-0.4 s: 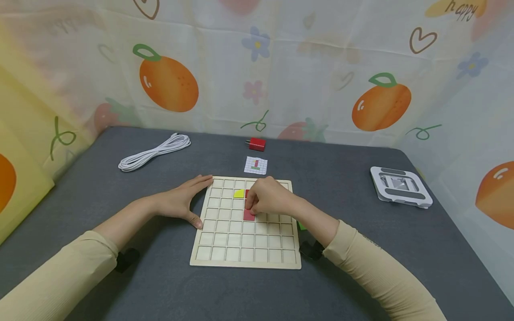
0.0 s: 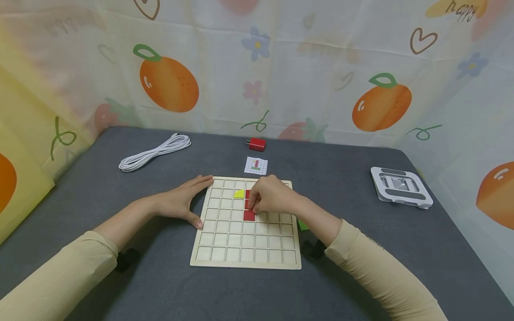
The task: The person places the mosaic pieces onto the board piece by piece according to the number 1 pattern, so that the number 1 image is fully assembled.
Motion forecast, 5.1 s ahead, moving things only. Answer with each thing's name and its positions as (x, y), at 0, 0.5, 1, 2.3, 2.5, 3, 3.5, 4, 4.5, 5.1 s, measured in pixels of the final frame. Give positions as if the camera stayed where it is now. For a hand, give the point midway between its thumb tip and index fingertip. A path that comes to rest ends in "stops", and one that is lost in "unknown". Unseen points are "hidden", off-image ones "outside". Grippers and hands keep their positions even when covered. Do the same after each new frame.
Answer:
green square mosaic tile: hidden (313, 214) (313, 214) (313, 214) (313, 214) (314, 213) (312, 207) (311, 204) (301, 198) (283, 196)
right hand: (248, 210) (264, 203) (291, 194) (307, 211) (308, 212) (308, 212) (309, 207) (305, 203) (294, 198) (277, 196)

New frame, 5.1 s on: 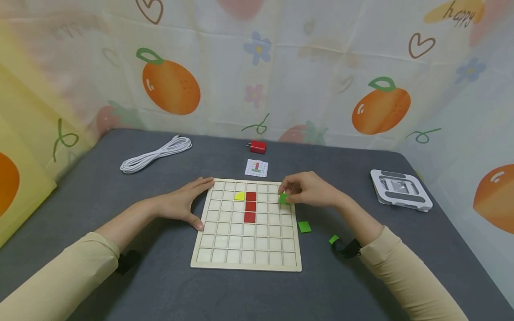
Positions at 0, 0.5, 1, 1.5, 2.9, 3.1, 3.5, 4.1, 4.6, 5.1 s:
green square mosaic tile: (284, 198) (269, 198) (257, 198) (252, 200) (236, 228) stops
right hand: (277, 198) (263, 197) (251, 197) (246, 198) (232, 224) (232, 224) (232, 225) (232, 218) (245, 204) (268, 194)

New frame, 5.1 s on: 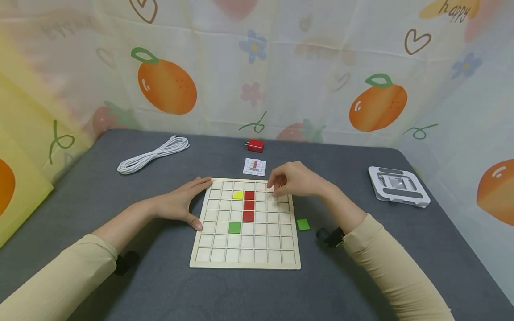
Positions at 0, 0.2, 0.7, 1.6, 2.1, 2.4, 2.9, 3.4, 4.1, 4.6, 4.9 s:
green square mosaic tile: (303, 225) (303, 225) (303, 225) (303, 225) (303, 225) (303, 225) (302, 222) (302, 216) (297, 203) (288, 198) (278, 201)
right hand: (266, 192) (276, 191) (292, 195) (297, 219) (298, 221) (298, 222) (298, 222) (298, 216) (291, 203) (282, 198) (272, 200)

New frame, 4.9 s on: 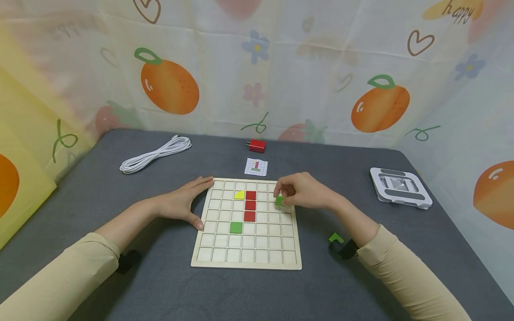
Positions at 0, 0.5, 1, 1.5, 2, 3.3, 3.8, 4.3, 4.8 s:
green square mosaic tile: (279, 202) (268, 207) (262, 209) (255, 215) (250, 226) stops
right hand: (274, 201) (262, 204) (256, 205) (250, 212) (245, 221) (245, 224) (251, 212) (273, 199) (301, 201)

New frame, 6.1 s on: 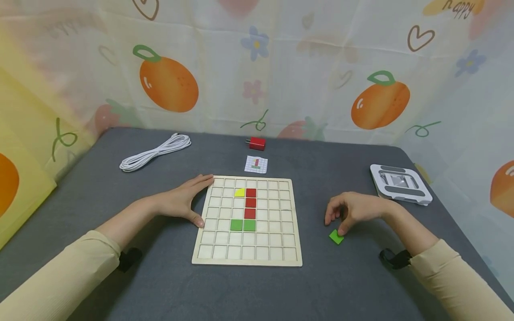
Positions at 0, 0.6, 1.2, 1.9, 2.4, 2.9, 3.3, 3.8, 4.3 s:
green square mosaic tile: (337, 236) (334, 236) (322, 215) (298, 204) (282, 207) (271, 213) (264, 219) (262, 225) hidden
right hand: (326, 229) (327, 234) (316, 216) (291, 204) (275, 207) (265, 210) (260, 216) (257, 222) unknown

